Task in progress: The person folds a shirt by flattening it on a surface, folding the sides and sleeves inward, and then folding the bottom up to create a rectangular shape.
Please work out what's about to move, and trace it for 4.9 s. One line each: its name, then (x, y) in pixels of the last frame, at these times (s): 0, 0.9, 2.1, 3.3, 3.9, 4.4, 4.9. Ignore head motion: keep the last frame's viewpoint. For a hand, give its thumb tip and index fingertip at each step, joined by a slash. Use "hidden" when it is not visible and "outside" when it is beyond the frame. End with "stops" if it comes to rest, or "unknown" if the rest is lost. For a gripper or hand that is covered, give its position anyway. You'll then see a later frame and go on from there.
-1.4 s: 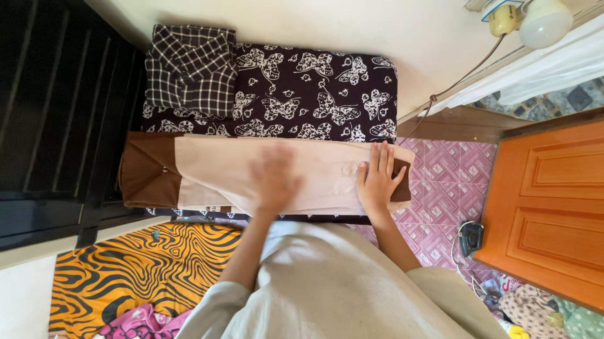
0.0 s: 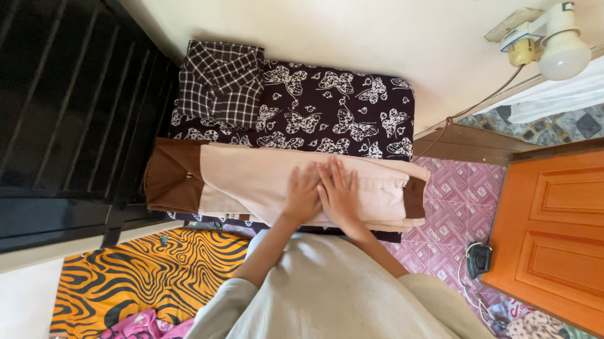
left hand: (325, 192)/(330, 169) (278, 181)/(278, 155) (185, 147)/(183, 145) (185, 145)/(168, 140) (237, 164)/(223, 142) (292, 194)/(288, 166) (249, 200)/(224, 164)
right hand: (318, 185)/(318, 164) (289, 187)/(292, 164) (418, 168)/(425, 167) (412, 169)/(430, 162) (365, 174)/(380, 155) (305, 184)/(313, 160) (354, 174)/(375, 156)

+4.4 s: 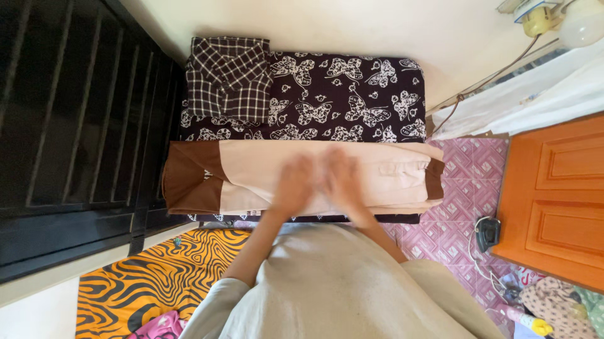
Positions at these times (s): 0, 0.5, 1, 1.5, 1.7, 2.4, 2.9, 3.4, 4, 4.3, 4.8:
left hand: (311, 189)/(306, 161) (268, 199)/(240, 164) (289, 194)/(277, 158) (243, 166)/(217, 144) (280, 185)/(277, 156) (190, 157)/(183, 152) (241, 174)/(238, 155) (209, 153)/(189, 133) (262, 169)/(256, 144) (220, 156)/(204, 134) (266, 176)/(256, 154)
right hand: (324, 178)/(330, 153) (374, 165)/(395, 145) (321, 187)/(325, 161) (350, 170)/(376, 156) (284, 178)/(284, 156) (355, 171)/(371, 151) (341, 168)/(364, 152) (336, 180)/(349, 157) (273, 185)/(275, 161) (339, 170)/(354, 147) (359, 169)/(377, 151)

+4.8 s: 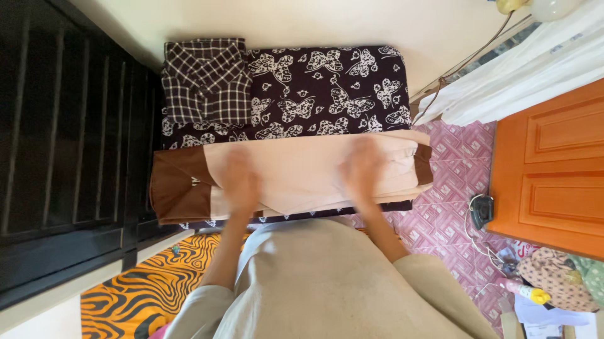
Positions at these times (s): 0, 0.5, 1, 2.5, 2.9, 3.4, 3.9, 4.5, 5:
cream shirt with brown collar and trim: (293, 175) (293, 175) (289, 177) (296, 174) (262, 180) (252, 182) (237, 184) (262, 177) (286, 179)
left hand: (254, 175)/(241, 154) (232, 177)/(213, 158) (358, 174)/(353, 146) (344, 157)/(351, 147) (265, 173)/(280, 164) (246, 179)/(241, 174) (184, 185)/(181, 182) (194, 183)/(190, 173) (248, 181)/(240, 174)
right hand: (346, 161)/(362, 142) (372, 162)/(384, 137) (435, 158)/(415, 155) (398, 171)/(410, 136) (283, 209)/(291, 156) (313, 168)/(314, 156) (300, 178)/(306, 170) (340, 167)/(346, 151) (348, 170)/(364, 151)

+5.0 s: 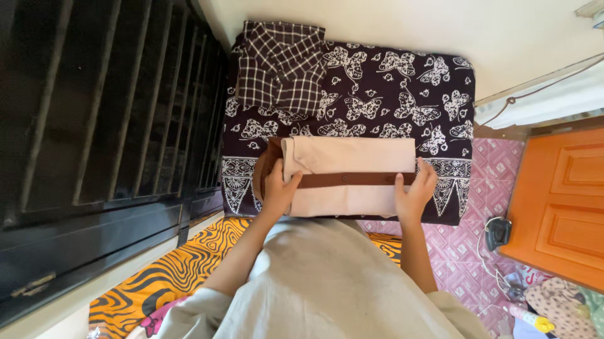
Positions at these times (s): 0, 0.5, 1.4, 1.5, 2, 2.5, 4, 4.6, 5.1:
left hand: (300, 173)/(291, 165) (298, 172)/(283, 149) (290, 183)/(281, 176) (291, 183)/(280, 177) (296, 193)/(291, 189) (325, 181)/(330, 162) (297, 149)/(286, 126) (287, 157)/(279, 134) (346, 191)/(346, 162)
right hand: (399, 176)/(420, 159) (373, 169)/(390, 147) (311, 190)/(304, 173) (306, 187)/(299, 175) (306, 182)/(307, 185) (341, 174)/(348, 157) (394, 153)/(411, 135) (402, 153)/(411, 135) (352, 180)/(349, 156)

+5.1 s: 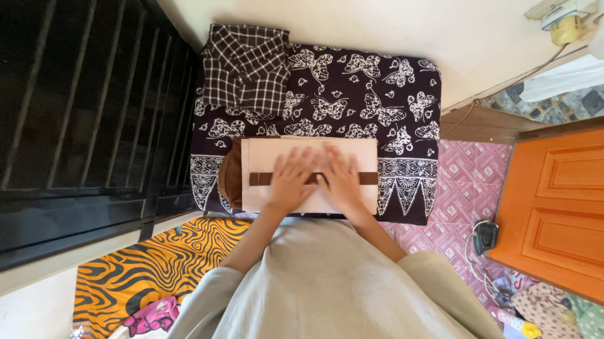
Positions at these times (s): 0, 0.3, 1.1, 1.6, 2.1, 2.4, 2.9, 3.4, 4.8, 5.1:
left hand: (313, 188)/(313, 159) (256, 172)/(248, 149) (263, 185)/(251, 159) (312, 162)/(311, 139) (258, 154)/(246, 132) (311, 169)/(314, 147) (252, 157)/(235, 137) (285, 163)/(275, 137) (313, 176)/(314, 150) (266, 175)/(257, 150)
right hand: (319, 177)/(315, 154) (366, 168)/(372, 149) (362, 173)/(372, 153) (316, 157)/(318, 134) (367, 155)/(377, 138) (314, 167)/(313, 144) (373, 152)/(393, 136) (336, 156)/(342, 135) (313, 171)/(316, 145) (346, 171)/(353, 147)

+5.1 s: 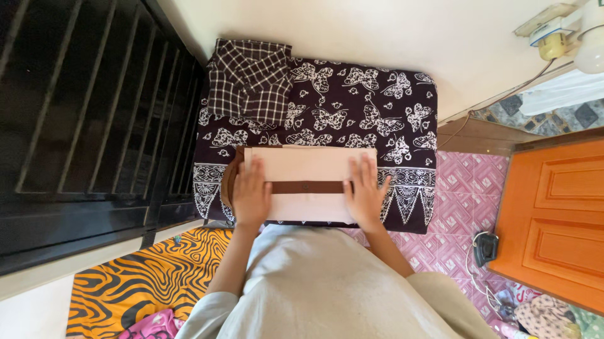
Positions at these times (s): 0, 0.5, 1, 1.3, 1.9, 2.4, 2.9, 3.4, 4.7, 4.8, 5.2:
left hand: (269, 184)/(260, 160) (311, 188)/(308, 161) (272, 183)/(260, 160) (312, 181)/(311, 159) (287, 170)/(282, 148) (267, 172)/(259, 149) (313, 193)/(312, 170) (267, 185)/(257, 161) (283, 175)/(278, 151) (266, 172)/(260, 148) (307, 187)/(300, 161)
right hand: (347, 181)/(353, 158) (312, 183)/(308, 159) (363, 172)/(379, 155) (316, 175)/(317, 151) (346, 170)/(354, 150) (360, 169)/(366, 149) (314, 187)/(313, 162) (360, 178)/(369, 157) (341, 173)/(347, 151) (357, 169)/(364, 149) (326, 179)/(333, 156)

